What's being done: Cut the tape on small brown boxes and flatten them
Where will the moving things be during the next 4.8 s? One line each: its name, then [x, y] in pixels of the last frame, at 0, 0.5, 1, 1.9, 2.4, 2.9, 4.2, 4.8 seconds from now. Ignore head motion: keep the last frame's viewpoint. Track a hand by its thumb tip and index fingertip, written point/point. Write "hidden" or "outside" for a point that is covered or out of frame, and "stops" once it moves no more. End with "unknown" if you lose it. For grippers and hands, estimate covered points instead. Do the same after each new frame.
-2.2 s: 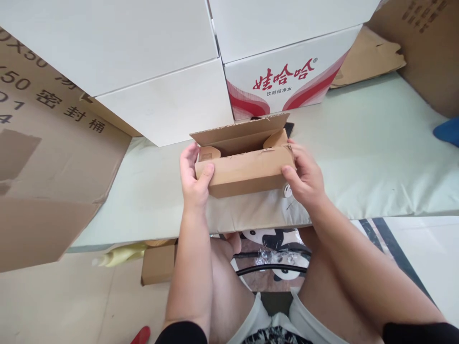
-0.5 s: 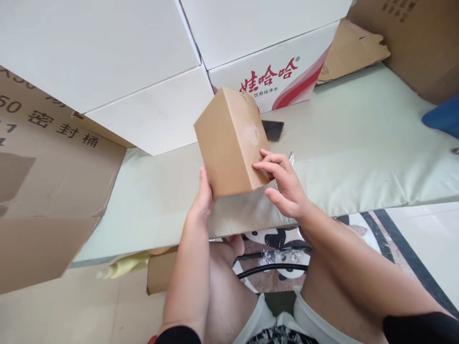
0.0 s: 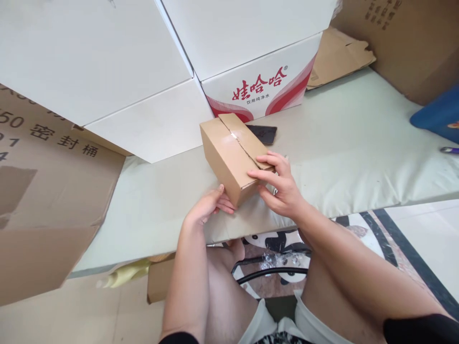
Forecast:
small brown taped cardboard box: [235, 158] [219, 167] [224, 169] [262, 184] [256, 185] [255, 184] [251, 184] [251, 184]
white utility knife: [273, 193] [273, 193] [283, 179] [358, 157] [315, 184] [313, 178] [292, 199] [297, 201]
left hand: [228, 182]/[233, 201] [197, 177]/[191, 166] [224, 188]/[226, 170] [264, 223]/[267, 196] [262, 224]/[266, 194] [262, 224]/[266, 193] [264, 223]/[266, 194] [260, 223]/[265, 195]
right hand: [261, 184]/[246, 176] [247, 198]/[226, 197] [278, 168]/[281, 159] [316, 140]/[318, 140] [272, 168]/[262, 175] [265, 171]/[260, 169] [259, 190]/[252, 186] [260, 190]/[257, 189]

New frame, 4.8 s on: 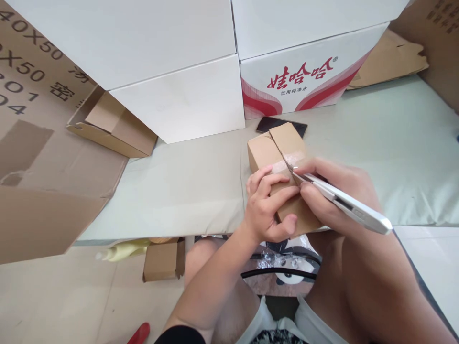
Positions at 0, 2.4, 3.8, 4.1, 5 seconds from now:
small brown taped cardboard box: [286, 177] [290, 173] [276, 214] [278, 216] [272, 233]
white utility knife: [343, 202] [374, 184] hidden hidden hidden
left hand: [295, 219]/[299, 191] [287, 217]/[270, 188] unknown
right hand: [303, 184]/[297, 183] [334, 163]/[336, 150] [328, 169]/[302, 165] [326, 169]/[305, 155] [319, 169]/[309, 148]

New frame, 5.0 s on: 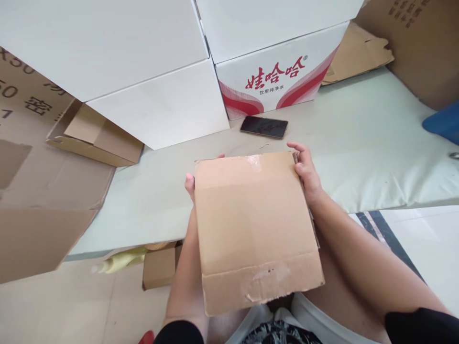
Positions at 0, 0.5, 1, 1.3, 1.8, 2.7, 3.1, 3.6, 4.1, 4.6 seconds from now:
small brown taped cardboard box: [256, 229] [262, 209] [232, 177] [230, 171] [237, 175] [239, 162] [224, 175] [242, 190] [236, 177] [235, 139]
right hand: [294, 164]/[286, 145] [297, 155]/[298, 148] [291, 158]/[284, 148] [272, 175]/[274, 152] [298, 152]/[288, 152] [242, 198]/[242, 194] [242, 227]/[240, 226] [286, 161]/[286, 153] [283, 159]/[281, 155] [271, 167]/[269, 159]

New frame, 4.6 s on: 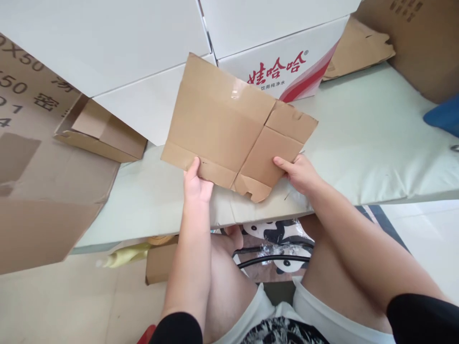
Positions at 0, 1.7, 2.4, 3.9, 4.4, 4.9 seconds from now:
small brown taped cardboard box: [237, 132] [356, 51] stops
small brown box with torn patch: [102, 131] [102, 131] [102, 131] [213, 179] [228, 185] [224, 182]
left hand: [199, 156]/[197, 152] [247, 152]/[248, 156] [175, 166]/[178, 170] [106, 177]/[113, 174] [191, 152]/[178, 143] [188, 151]/[173, 145]

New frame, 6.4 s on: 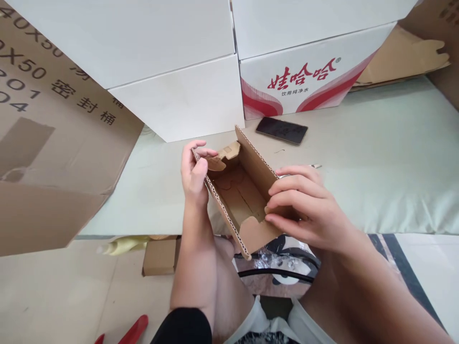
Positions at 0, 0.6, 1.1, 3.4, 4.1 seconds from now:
small brown box with torn patch: [240, 194] [233, 203] [236, 202] [282, 186] [259, 189]
left hand: [206, 156]/[202, 147] [216, 160]/[211, 147] [217, 163]/[223, 155] [241, 185]/[235, 186] [238, 175]/[238, 161]
right hand: [268, 210]/[272, 213] [256, 245]/[248, 209] [265, 217]/[253, 215] [294, 191]/[275, 173] [272, 194]/[261, 171]

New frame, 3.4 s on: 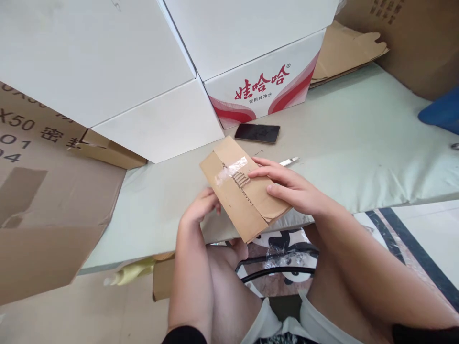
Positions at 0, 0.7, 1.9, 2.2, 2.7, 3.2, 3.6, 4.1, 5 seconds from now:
small brown box with torn patch: [244, 188] [228, 195] [265, 201] [264, 201] [261, 201] [261, 200] [263, 200] [261, 200] [259, 204]
white utility knife: [286, 162] [286, 162] [347, 176] [315, 187] [321, 202] [314, 210] [317, 211] [335, 209] [335, 169]
left hand: [225, 192]/[220, 194] [215, 185]/[216, 171] [248, 188]/[242, 168] [247, 189]/[243, 169] [247, 190]/[245, 170] [248, 191]/[246, 171] [247, 191]/[246, 170] [248, 190]/[245, 170] [235, 190]/[247, 182]
right hand: [262, 190]/[247, 177] [249, 196]/[237, 176] [311, 157]/[277, 172] [257, 175]/[259, 179] [262, 188]/[254, 185] [259, 194]/[253, 192] [260, 194]/[254, 192] [265, 202]/[262, 207] [299, 148]/[293, 147]

